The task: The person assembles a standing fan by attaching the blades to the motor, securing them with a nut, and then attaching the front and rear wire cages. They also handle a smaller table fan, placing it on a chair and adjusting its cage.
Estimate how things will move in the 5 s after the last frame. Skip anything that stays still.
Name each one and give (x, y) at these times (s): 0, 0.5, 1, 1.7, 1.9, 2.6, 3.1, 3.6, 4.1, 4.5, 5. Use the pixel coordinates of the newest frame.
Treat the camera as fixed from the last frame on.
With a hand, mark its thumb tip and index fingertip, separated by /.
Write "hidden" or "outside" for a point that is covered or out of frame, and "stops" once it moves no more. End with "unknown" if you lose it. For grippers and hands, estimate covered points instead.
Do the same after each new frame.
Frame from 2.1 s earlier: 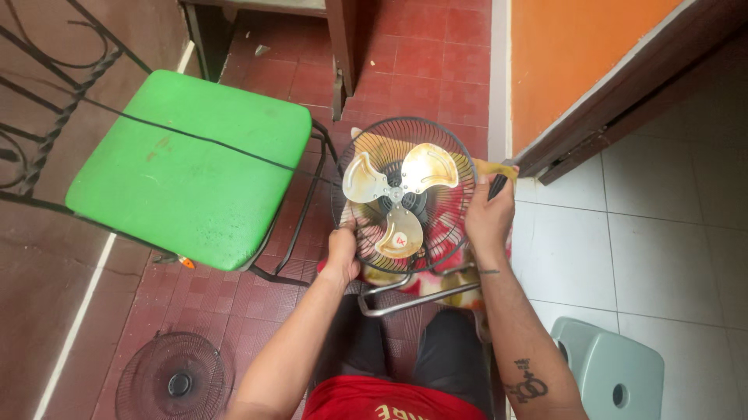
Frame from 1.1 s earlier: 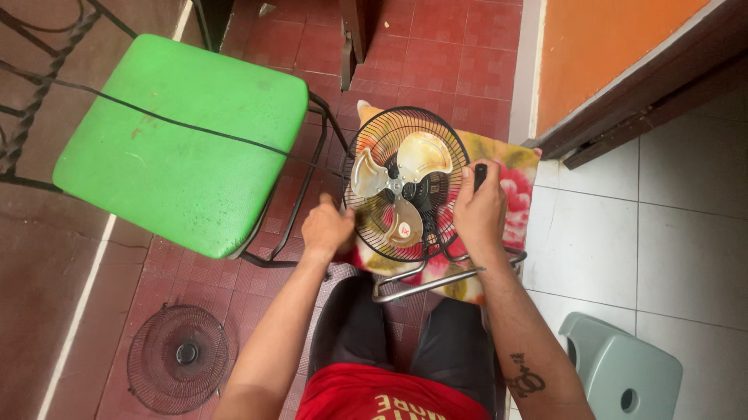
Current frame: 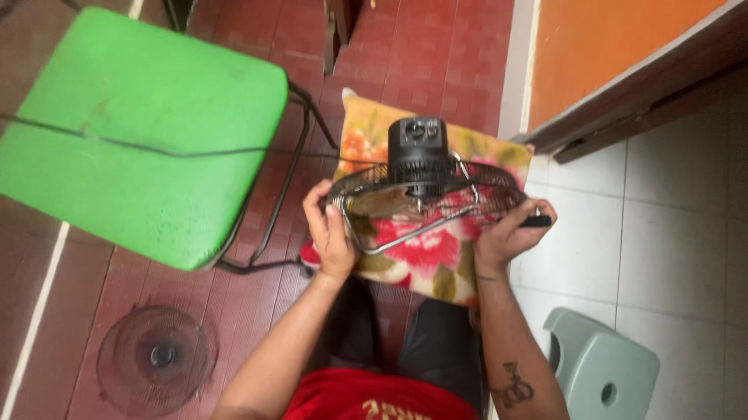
black-handled screwdriver: (534, 222) (513, 266) (512, 272) (495, 275) (499, 280) (464, 256) (472, 253) (491, 257) (487, 255) (479, 263) (475, 267)
left hand: (331, 206)/(325, 184) (403, 231)/(358, 201) (434, 252)/(418, 210) (432, 264)/(425, 232) (437, 266)/(434, 237) (431, 251)/(426, 236) (418, 245)/(418, 238) (419, 248)/(419, 240) (424, 251)/(424, 242) (425, 249)/(423, 238) (431, 240)/(433, 228)
right hand: (531, 200)/(533, 198) (504, 237)/(516, 237) (497, 249)/(510, 244) (478, 254)/(488, 249) (482, 257)/(492, 250) (441, 245)/(437, 239) (460, 247)/(449, 247) (519, 269)/(523, 248) (504, 260)/(526, 248) (484, 275)/(504, 263) (477, 286)/(498, 281)

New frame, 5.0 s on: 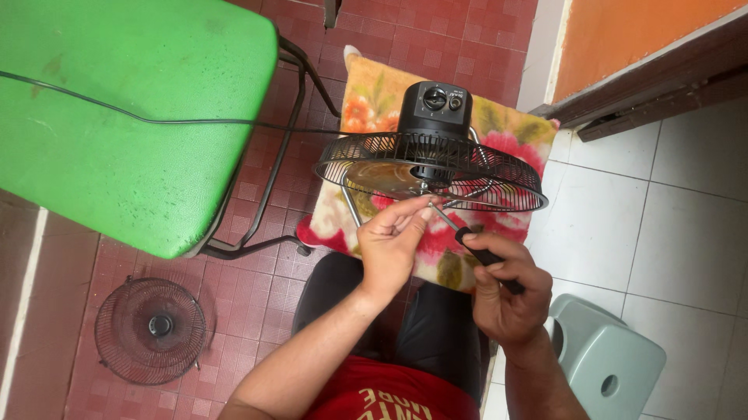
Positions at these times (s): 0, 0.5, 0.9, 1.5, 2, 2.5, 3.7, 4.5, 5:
black-handled screwdriver: (477, 247) (472, 248) (467, 245) (468, 238) (463, 225) (469, 223) (464, 216) (459, 217) (455, 219)
left hand: (426, 212)/(428, 197) (422, 207)/(428, 194) (419, 205)/(432, 199) (423, 199)/(437, 202) (423, 199)/(434, 200) (416, 210)/(423, 209) (409, 197)/(418, 198) (404, 207)/(414, 206) (399, 206)/(406, 206)
right hand: (478, 268)/(503, 264) (475, 275)/(496, 277) (466, 267)/(483, 269) (469, 262)/(480, 260) (470, 253)/(484, 247) (474, 246)/(490, 244) (468, 238)/(482, 231) (462, 238)/(475, 228) (454, 236)/(467, 225)

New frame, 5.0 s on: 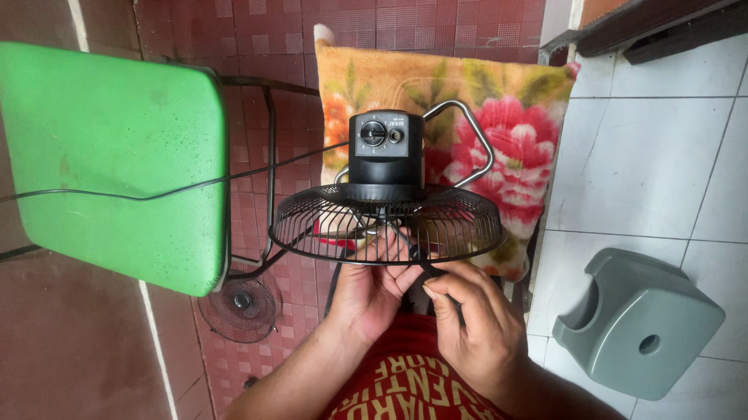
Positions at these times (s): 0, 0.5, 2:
black-handled screwdriver: (429, 268) (427, 260) (445, 245)
left hand: (381, 236)/(391, 232) (388, 240)/(396, 233) (374, 220)/(373, 214)
right hand: (429, 286)/(440, 278) (429, 281)/(439, 269) (444, 258)/(462, 249)

